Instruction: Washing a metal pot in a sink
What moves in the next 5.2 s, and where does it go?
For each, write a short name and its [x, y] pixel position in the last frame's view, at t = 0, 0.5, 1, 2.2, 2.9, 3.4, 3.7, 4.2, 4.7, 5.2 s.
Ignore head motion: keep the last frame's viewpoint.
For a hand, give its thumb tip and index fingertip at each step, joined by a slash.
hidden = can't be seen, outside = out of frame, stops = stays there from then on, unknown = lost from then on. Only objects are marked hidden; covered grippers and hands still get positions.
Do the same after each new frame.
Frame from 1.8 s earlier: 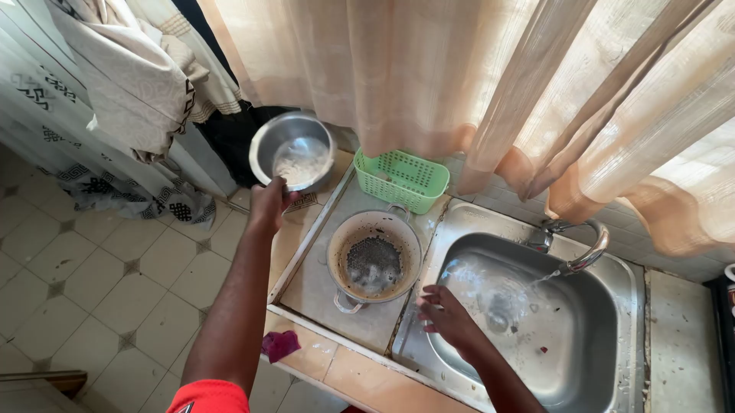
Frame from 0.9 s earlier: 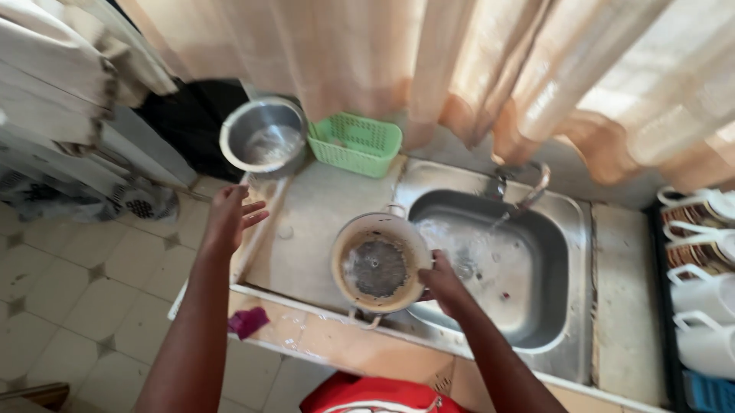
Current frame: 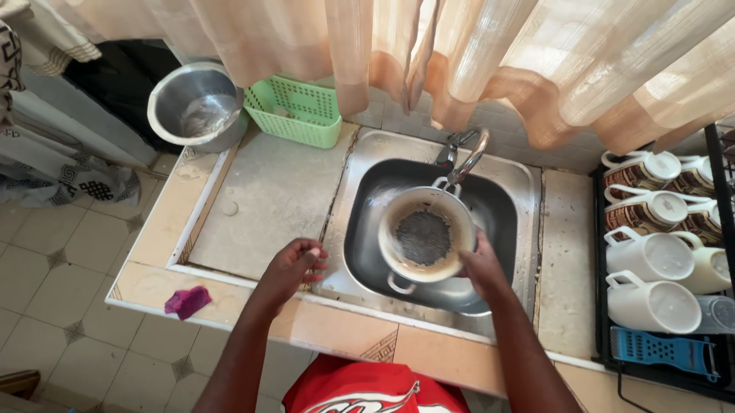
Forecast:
two-handled metal pot: [427, 235] [412, 227] [424, 222] [419, 211] [436, 195] [439, 203] [439, 222] [436, 219] stops
left hand: [316, 252]/[321, 247] [341, 236]/[346, 233] [391, 265]/[388, 245] [415, 237]/[413, 241] [421, 217]/[431, 200] [425, 219]/[437, 207] [423, 230]/[439, 214] [425, 225]/[434, 206] [418, 231]/[425, 208] [402, 225]/[410, 206]
right hand: [459, 254]/[468, 225] [446, 239]/[445, 219] [457, 237]/[460, 217] [449, 184]/[448, 190] [428, 212]/[423, 189] [429, 213]/[430, 187] [455, 189]/[459, 184] [452, 191]/[457, 191] [439, 178]/[445, 183] [444, 173]/[441, 178]

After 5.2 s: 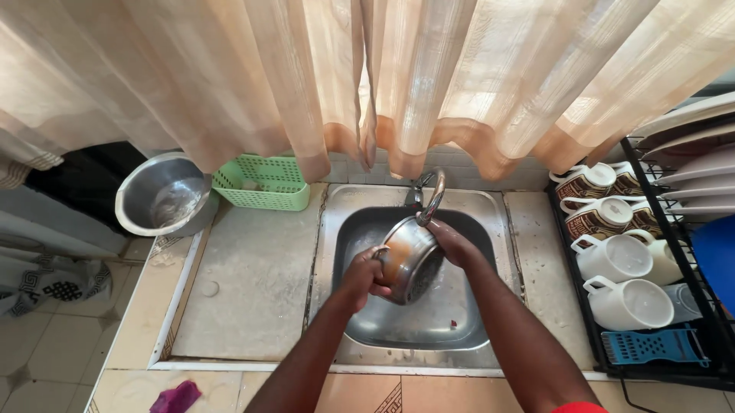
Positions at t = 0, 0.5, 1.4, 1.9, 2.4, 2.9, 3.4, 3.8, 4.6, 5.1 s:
two-handled metal pot: [410, 260] [424, 259] [405, 245] [394, 244] [397, 240] [410, 274] [417, 267] [422, 266] [428, 251] [418, 251]
left hand: [383, 273]/[387, 252] [387, 225]/[385, 231] [348, 210]/[361, 220] [338, 231]/[353, 237] [357, 235]/[368, 240] [410, 226]/[402, 247] [455, 219]/[435, 227] [446, 228]/[436, 223] [392, 229]/[410, 232] [368, 237]/[382, 241]
right hand: [413, 215]/[411, 219] [455, 223]/[445, 235] [427, 205]/[425, 214] [434, 220]/[432, 213] [397, 248]/[415, 225] [418, 222]/[410, 231] [461, 216]/[442, 236] [456, 224]/[450, 242] [487, 230]/[461, 244] [485, 244]/[448, 243]

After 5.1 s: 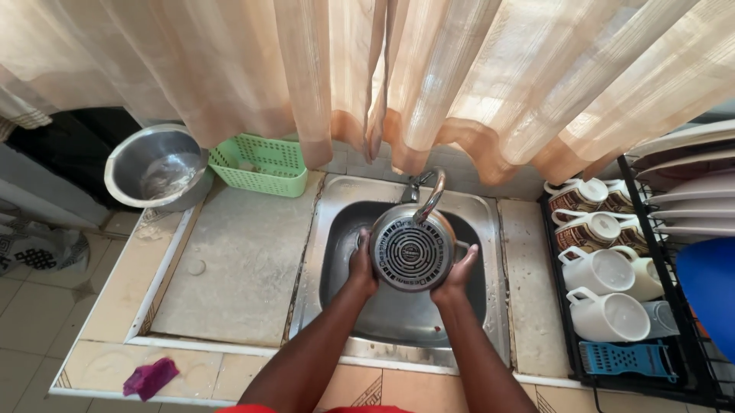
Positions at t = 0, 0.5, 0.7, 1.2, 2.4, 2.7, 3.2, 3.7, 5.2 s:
two-handled metal pot: [412, 248] [403, 255] [404, 254] [406, 251] [409, 268] [407, 273] [395, 274] [400, 283] [395, 277]
left hand: [364, 230]/[376, 234] [358, 230]/[365, 243] [363, 227]/[372, 234] [375, 215]/[383, 223] [407, 213]/[413, 227] [410, 209]/[421, 229] [386, 201]/[399, 231] [393, 201]/[402, 236] [384, 199]/[396, 236]
right hand: [480, 246]/[442, 242] [430, 233]/[417, 242] [415, 213]/[413, 225] [405, 210]/[415, 219] [402, 247]/[422, 223] [404, 239]/[420, 220] [391, 224]/[407, 232] [396, 213]/[397, 233] [400, 231]/[404, 236]

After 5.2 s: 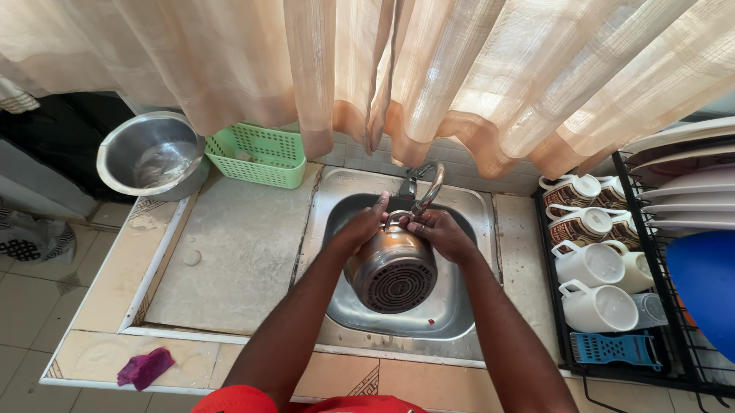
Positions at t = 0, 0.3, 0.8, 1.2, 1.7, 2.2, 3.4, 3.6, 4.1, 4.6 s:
two-handled metal pot: [392, 270] [393, 266] [397, 255] [404, 241] [399, 245] [394, 248] [395, 252] [386, 253] [404, 261] [406, 265]
left hand: [383, 192]/[393, 230] [384, 190]/[392, 229] [374, 213]/[382, 230] [367, 219]/[372, 243] [374, 233]/[379, 236] [388, 227]/[392, 232] [400, 236]/[396, 238] [395, 234]/[394, 237] [428, 229]/[416, 224] [439, 224]/[430, 226]
right hand: [398, 224]/[401, 229] [403, 218]/[409, 223] [441, 210]/[426, 228] [442, 219]/[413, 222] [426, 223]/[404, 234] [385, 201]/[398, 200] [407, 216]/[405, 223] [406, 202]/[403, 219] [429, 226]/[429, 236] [439, 232]/[439, 251]

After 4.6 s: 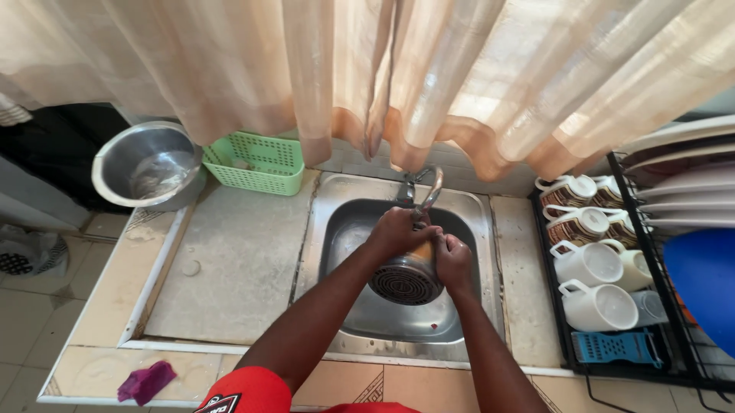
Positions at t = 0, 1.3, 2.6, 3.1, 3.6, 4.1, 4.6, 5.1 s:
two-handled metal pot: [407, 270] [414, 248] [399, 249] [400, 252] [390, 246] [382, 233] [386, 232] [383, 253]
left hand: [439, 228]/[429, 230] [371, 226]/[383, 237] [395, 259]/[392, 236] [410, 320]/[402, 265] [370, 253]/[349, 235] [368, 243]/[337, 222] [367, 246]/[339, 233] [338, 215]/[351, 229]
right hand: [438, 236]/[439, 254] [442, 239]/[427, 238] [440, 240]/[424, 249] [429, 244]/[424, 241] [425, 247]/[434, 237] [362, 294]/[368, 260] [375, 281]/[364, 264] [403, 278]/[397, 276]

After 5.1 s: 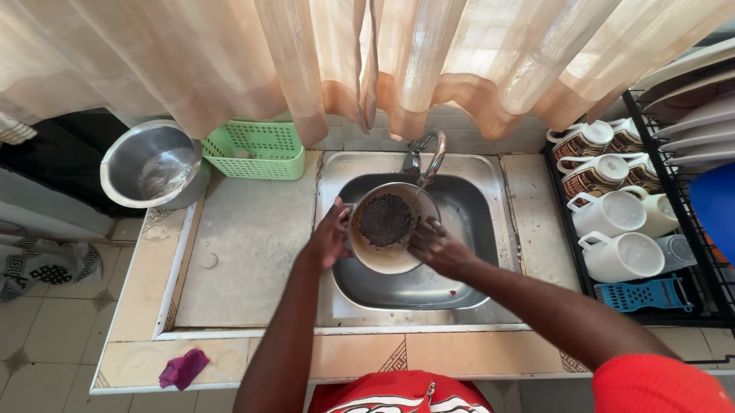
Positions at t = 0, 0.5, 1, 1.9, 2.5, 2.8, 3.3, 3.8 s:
two-handled metal pot: [393, 227] [394, 221] [401, 214] [404, 216] [407, 225] stops
left hand: [342, 194]/[359, 207] [362, 237]/[356, 217] [380, 225]/[370, 221] [379, 224]/[367, 217] [378, 228]/[371, 233] [377, 227]/[372, 233] [379, 228]/[376, 234] [376, 222]/[364, 226]
right hand: [416, 250]/[411, 249] [420, 239]/[412, 229] [397, 258]/[384, 249] [393, 276]/[391, 266] [406, 255]/[418, 230] [390, 257]/[395, 219] [399, 261]/[383, 232] [389, 255]/[391, 256]

